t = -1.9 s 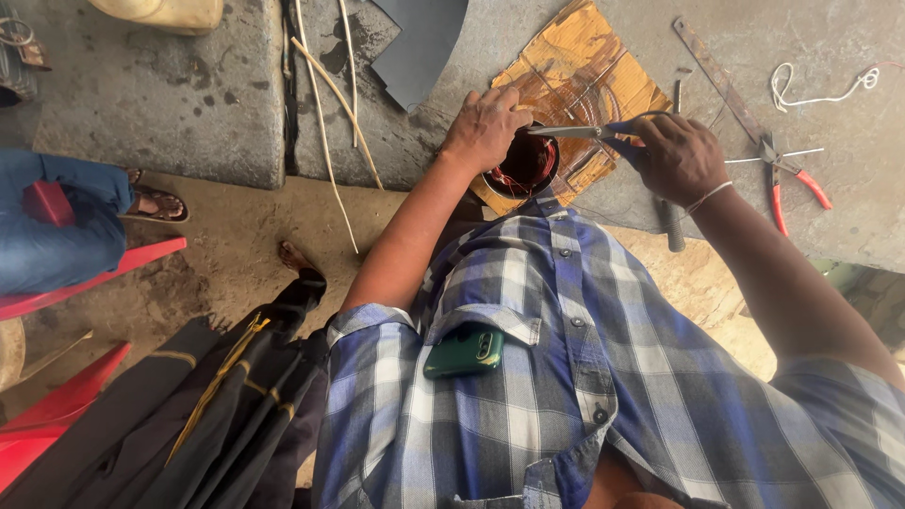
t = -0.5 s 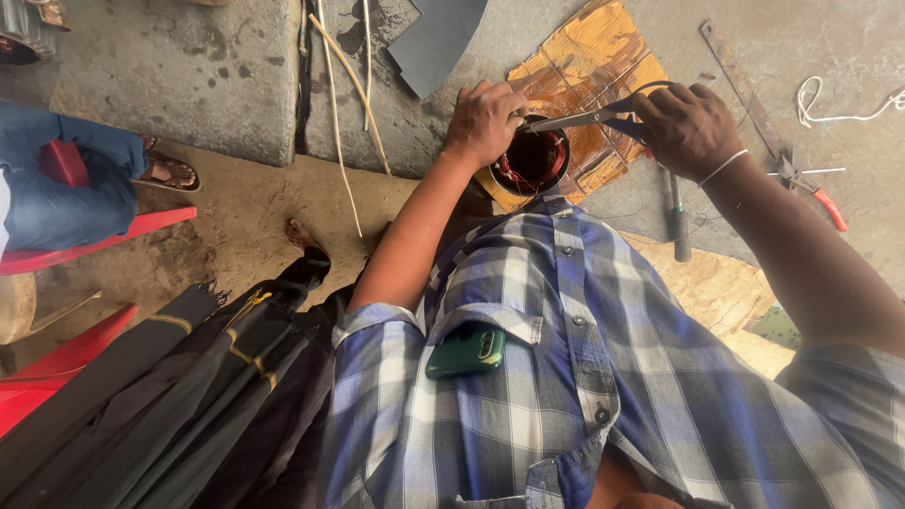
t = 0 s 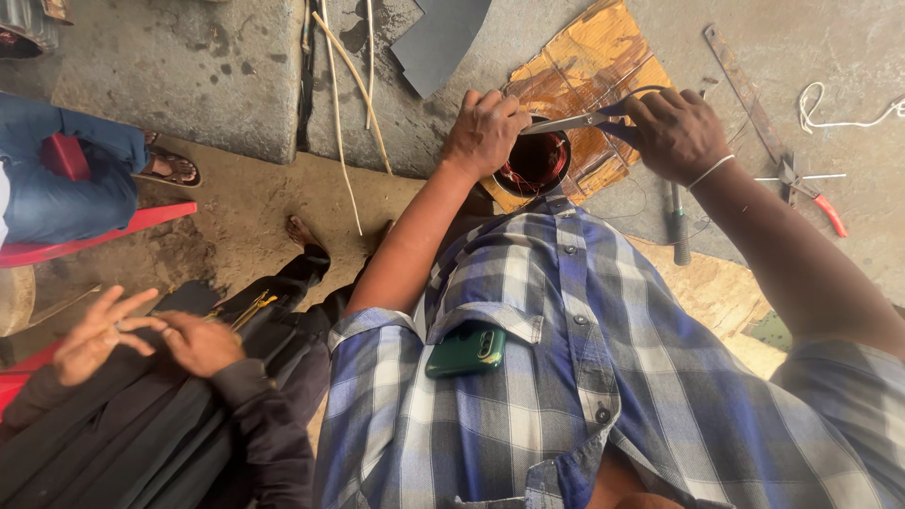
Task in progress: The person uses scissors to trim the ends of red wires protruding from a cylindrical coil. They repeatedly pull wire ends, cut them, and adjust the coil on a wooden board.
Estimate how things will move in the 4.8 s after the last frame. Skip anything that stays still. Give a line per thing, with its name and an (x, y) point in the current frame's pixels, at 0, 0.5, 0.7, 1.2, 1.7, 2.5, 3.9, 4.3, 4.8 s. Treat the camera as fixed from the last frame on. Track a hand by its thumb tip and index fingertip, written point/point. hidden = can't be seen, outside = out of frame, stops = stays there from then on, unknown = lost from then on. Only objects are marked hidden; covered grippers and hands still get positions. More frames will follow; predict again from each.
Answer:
blue-handled scissors: (595, 119) (604, 120) (625, 120) (621, 127) (620, 131) (598, 119) (607, 87) (593, 101) (587, 105)
left hand: (516, 123)/(525, 125) (514, 123)/(524, 123) (517, 126)/(510, 132) (515, 123)/(507, 125) (517, 123)/(510, 121) (526, 131)/(524, 132) (498, 151)/(490, 129) (515, 150)/(509, 128) (518, 152)/(508, 131)
right hand: (610, 132)/(621, 112) (620, 131)/(624, 117) (639, 137)/(660, 121) (636, 147)/(652, 129) (644, 153)/(658, 131) (630, 128)/(640, 117) (635, 97)/(658, 75) (629, 107)/(646, 92) (614, 108)/(639, 83)

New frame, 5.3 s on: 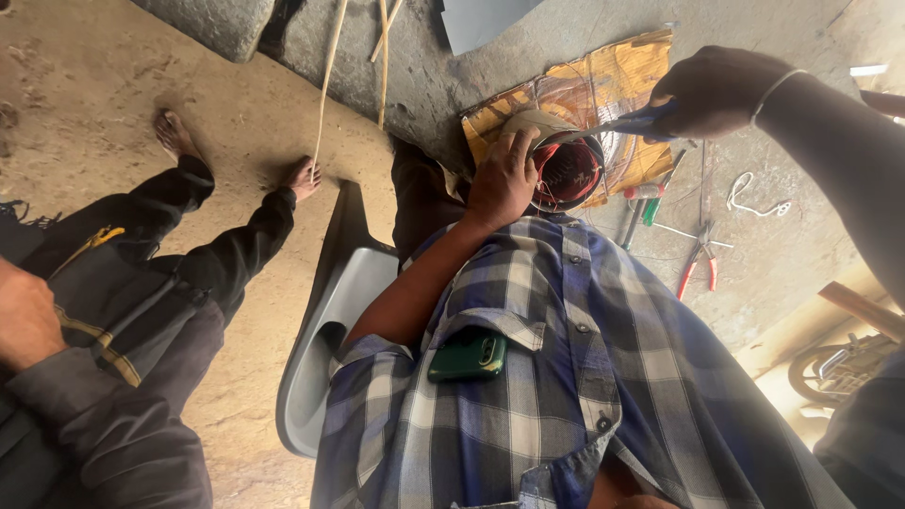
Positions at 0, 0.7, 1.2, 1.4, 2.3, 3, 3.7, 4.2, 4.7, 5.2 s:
blue-handled scissors: (611, 126) (587, 126) hidden hidden (667, 71) (607, 159) (706, 186) (670, 220) (674, 228) (659, 194)
cylindrical stator coil with red windings: (561, 167) (562, 169) (554, 177) (546, 178) (545, 155) (547, 153) (559, 142) stops
left hand: (533, 162)/(536, 130) (532, 166)/(537, 139) (523, 163)/(526, 142) (525, 162)/(516, 161) (476, 159)/(446, 121) (618, 113)/(595, 101) (512, 189)/(522, 174) (497, 149)/(489, 147) (502, 157)/(496, 151) (516, 160)/(524, 152)
right hand: (647, 139)/(657, 111) (618, 128)/(634, 129) (567, 141)/(579, 136) (558, 147)/(567, 136) (650, 97)/(660, 80) (560, 174)/(581, 147) (704, 196)/(676, 201) (671, 227)/(644, 230) (674, 236)/(645, 234) (659, 223)/(666, 202)

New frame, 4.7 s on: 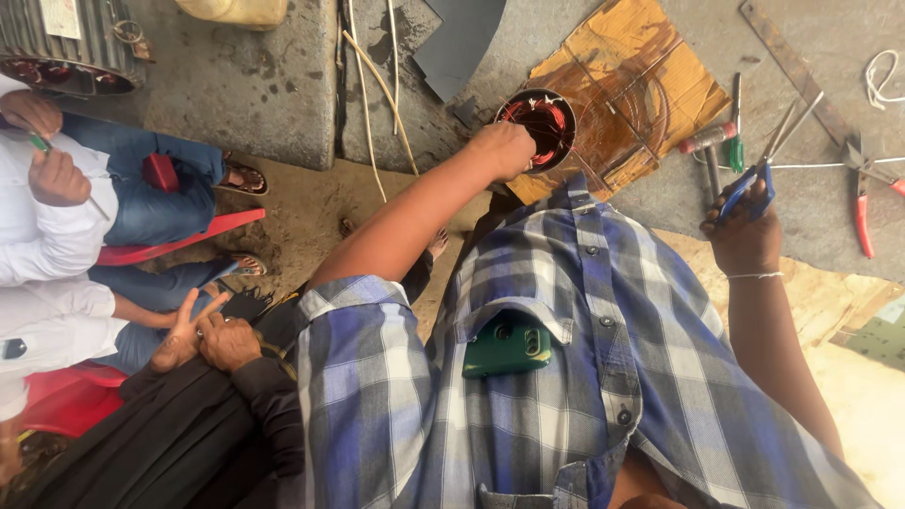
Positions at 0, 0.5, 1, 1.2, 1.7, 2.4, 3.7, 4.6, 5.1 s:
blue-handled scissors: (765, 161) (712, 132) (616, 98) (606, 99) (595, 105) (636, 116) (621, 150) (616, 168) (616, 181)
left hand: (521, 162)/(516, 160) (531, 160)/(538, 150) (483, 152)/(478, 143) (546, 175)/(539, 157) (538, 167)/(538, 162) (527, 182)/(539, 157) (546, 192)/(552, 169) (538, 186)/(543, 171) (545, 191)/(550, 172)
right hand: (767, 171)/(729, 182) (729, 163)/(729, 136) (654, 82)/(642, 63) (640, 71)/(624, 59) (628, 82)/(607, 78) (675, 133)/(656, 108) (655, 157)/(673, 148) (639, 183)/(668, 180) (627, 200)/(664, 204)

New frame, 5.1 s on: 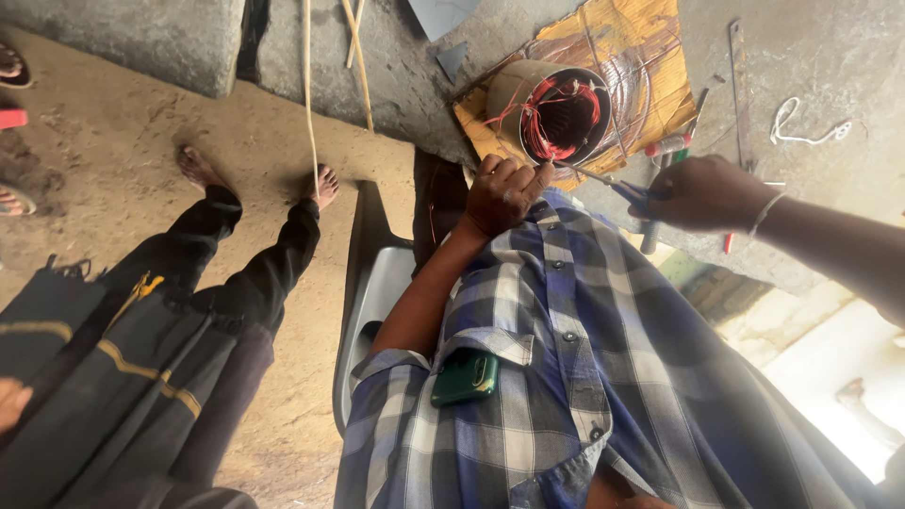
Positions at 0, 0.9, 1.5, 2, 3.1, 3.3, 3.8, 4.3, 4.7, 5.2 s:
blue-handled scissors: (617, 185) (589, 197) (654, 226) (646, 202) (668, 184) (664, 170) (684, 171) stops
cylindrical stator coil with red windings: (559, 116) (559, 116) (559, 116) (559, 116) (568, 115) (544, 100) (550, 97) (544, 101) (555, 104) (554, 104)
left hand: (538, 180)/(549, 162) (535, 188)/(549, 172) (526, 193)/(528, 190) (549, 153)/(553, 134) (528, 115)/(544, 94) (516, 120)/(514, 112) (507, 120)/(495, 116) (499, 128)/(491, 121) (505, 132)/(497, 125) (512, 125)/(500, 128)
right hand: (631, 210)/(655, 216) (599, 221)/(629, 240) (666, 253)/(670, 254) (627, 215)/(627, 215) (632, 194)/(648, 189) (628, 186)/(644, 180) (528, 150)/(527, 142) (520, 157)/(526, 154) stops

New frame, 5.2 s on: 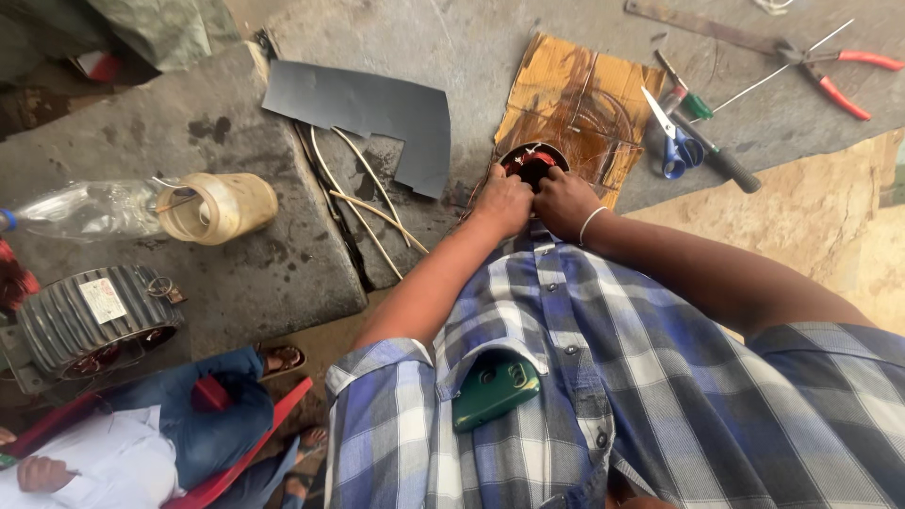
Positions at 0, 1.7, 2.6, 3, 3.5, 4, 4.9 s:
left hand: (525, 200)/(522, 207) (493, 166)/(468, 166) (538, 140)/(534, 112) (531, 129)/(533, 123) (519, 189)/(481, 153) (513, 178)/(479, 161) (537, 179)/(535, 191)
right hand: (541, 212)/(549, 211) (509, 133)/(496, 106) (638, 141)/(612, 166) (627, 160)/(606, 182) (674, 145)/(651, 168) (681, 141)/(661, 160) (556, 178)/(563, 168)

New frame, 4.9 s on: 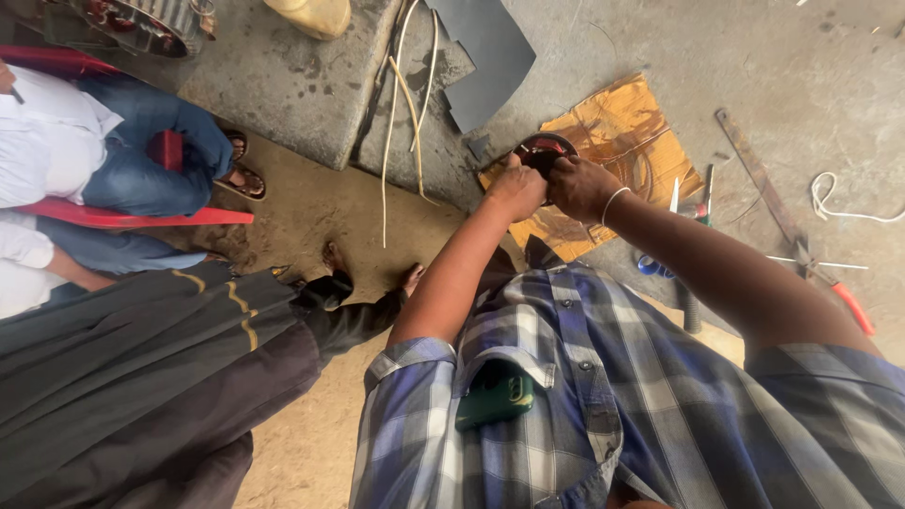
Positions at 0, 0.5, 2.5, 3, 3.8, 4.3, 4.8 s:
left hand: (539, 188)/(531, 198) (543, 192)/(535, 194) (433, 319)/(425, 313) (442, 281)/(427, 268) (446, 253)/(441, 240) (453, 212)/(467, 218) (507, 86)/(537, 84)

